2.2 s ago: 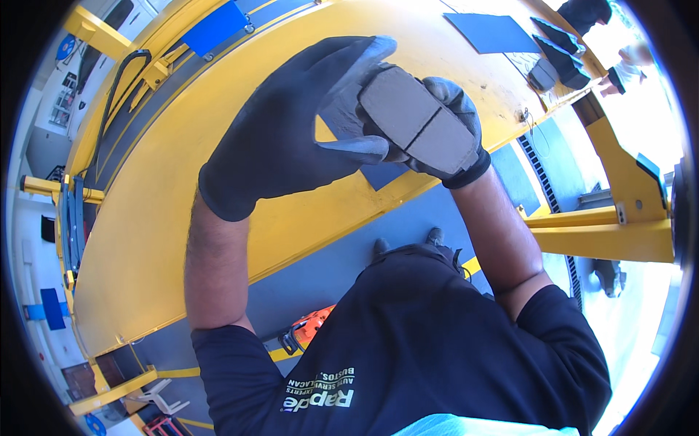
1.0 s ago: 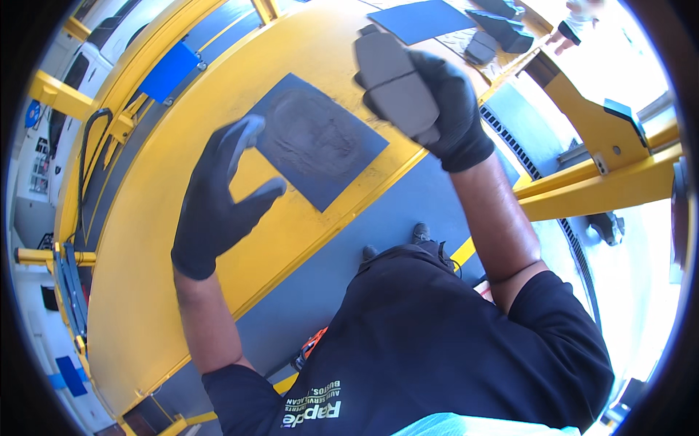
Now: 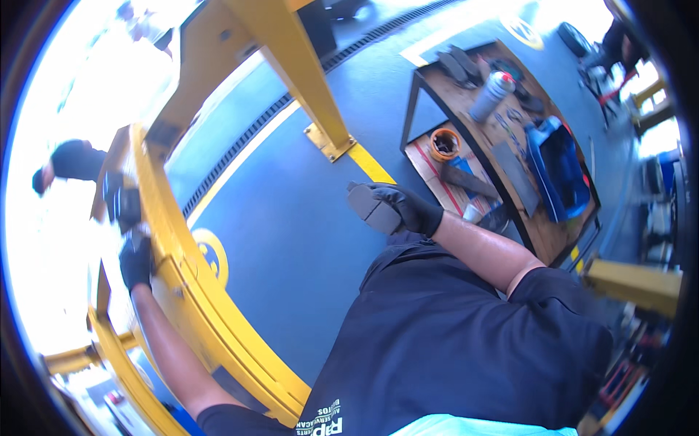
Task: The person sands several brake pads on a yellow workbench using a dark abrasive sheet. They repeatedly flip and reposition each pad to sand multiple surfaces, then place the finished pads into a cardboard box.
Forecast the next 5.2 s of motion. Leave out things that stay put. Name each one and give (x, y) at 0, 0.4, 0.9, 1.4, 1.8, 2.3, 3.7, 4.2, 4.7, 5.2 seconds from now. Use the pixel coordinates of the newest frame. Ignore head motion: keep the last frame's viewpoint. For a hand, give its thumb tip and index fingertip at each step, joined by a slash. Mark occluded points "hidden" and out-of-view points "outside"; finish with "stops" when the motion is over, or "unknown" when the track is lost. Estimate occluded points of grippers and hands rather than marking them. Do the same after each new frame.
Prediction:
grey slotted brake pad: (374, 207) (477, 173) (543, 133) (524, 93) (521, 99) (523, 90) stops
grey slotted brake pad: (199, 191) (269, 135) (355, 84) (521, 70) stops
aerosol spray can with red nozzle: (491, 96) (491, 96) (491, 96) (491, 96) (491, 96) (491, 96) (523, 114) (529, 115) (533, 112) (528, 96)
left hand: (149, 230)/(146, 228) (133, 229)/(138, 236) (352, 81)/(343, 81) (522, 82)/(511, 67) (516, 84)/(512, 72) (476, 91)/(486, 79) (488, 86)/(494, 70) (444, 53)/(440, 44) (433, 73)/(433, 77) (437, 78)/(435, 82)
right hand: (382, 191)/(367, 191) (503, 161)/(487, 151) (560, 129)/(549, 119) (541, 90)/(535, 85) (532, 95)/(536, 101) (496, 114)/(528, 97) (522, 107)/(544, 99) (527, 109)/(547, 97) (533, 108)/(552, 96) (524, 91)/(541, 77)

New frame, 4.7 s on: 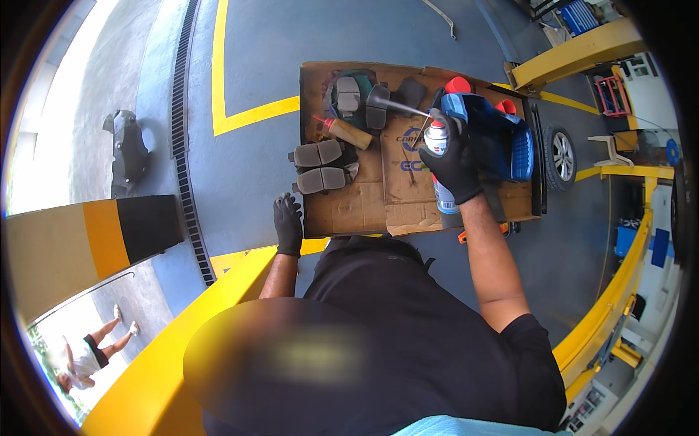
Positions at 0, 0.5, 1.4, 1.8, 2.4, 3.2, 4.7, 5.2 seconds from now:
aerosol spray can with red nozzle: (441, 166) (424, 158) (425, 166) (427, 159) (438, 169) (460, 183) (418, 183) (418, 183)
left hand: (286, 197)/(288, 195) (296, 198)/(296, 196) (299, 194)/(299, 197) (298, 194)/(299, 197) (295, 194)/(297, 196) (291, 194)/(291, 196) (488, 393)/(479, 404) (531, 407)/(533, 419)
right hand: (427, 145)/(437, 111) (404, 141)/(407, 103) (409, 142)/(421, 103) (409, 137)/(420, 99) (419, 148)/(433, 112) (441, 163)/(451, 127) (453, 393)/(444, 405) outside

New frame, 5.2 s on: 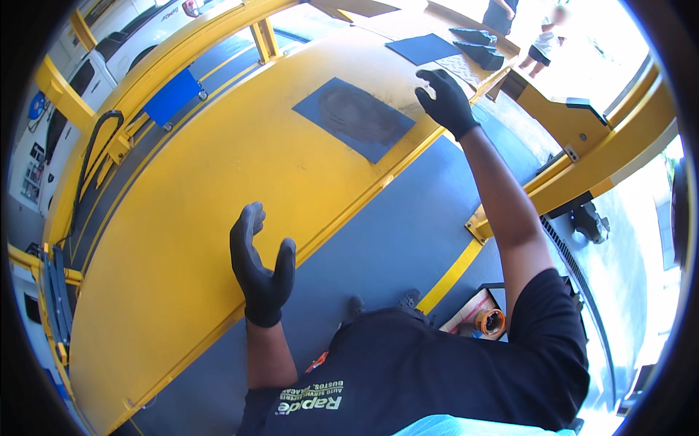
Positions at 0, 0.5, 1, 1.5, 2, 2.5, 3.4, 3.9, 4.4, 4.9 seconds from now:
dusty dark sandpaper sheet: (354, 119) (354, 119) (354, 119) (381, 137) (426, 161) (524, 204) (609, 274) (612, 291) (610, 271) (601, 260)
left hand: (286, 241)/(249, 208) (280, 237)/(242, 204) (389, 183)/(371, 152) (419, 213)/(411, 189) (415, 236)/(414, 209) (489, 174)/(492, 175) (601, 250)/(601, 254) (608, 270)/(609, 272) (606, 257)/(605, 259) (600, 248)/(598, 250)
right hand: (417, 91)/(418, 74) (411, 71)/(414, 64) (433, 138)/(434, 139) (407, 190)/(404, 177) (466, 201)/(462, 189) (531, 240)/(531, 230) (594, 293)/(595, 295) (598, 305)/(598, 307) (601, 282)/(601, 284) (602, 270)/(601, 272)

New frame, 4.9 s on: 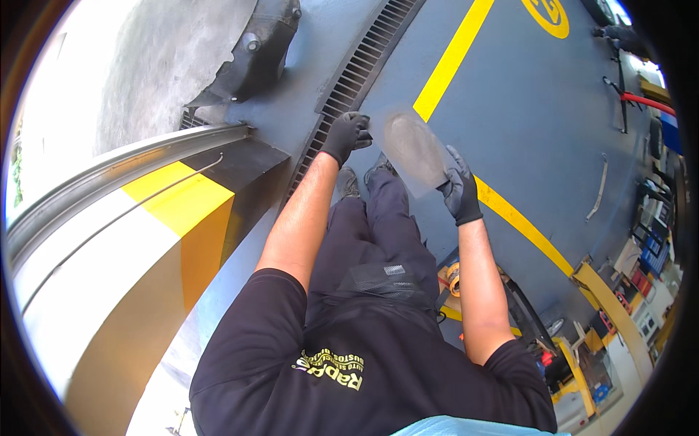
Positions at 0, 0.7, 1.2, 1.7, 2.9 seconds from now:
dusty dark sandpaper sheet: (413, 150) (354, 89) (358, 97) (350, 89) (373, 84)
left hand: (367, 124)/(369, 121) (358, 112)/(362, 107) (357, 109)/(360, 105) (339, 102)/(344, 100) (361, 104)/(368, 100)
right hand: (448, 166)/(444, 146) (364, 83)/(367, 80) (375, 92)/(378, 90) (358, 93)/(363, 87) (382, 95)/(396, 87)

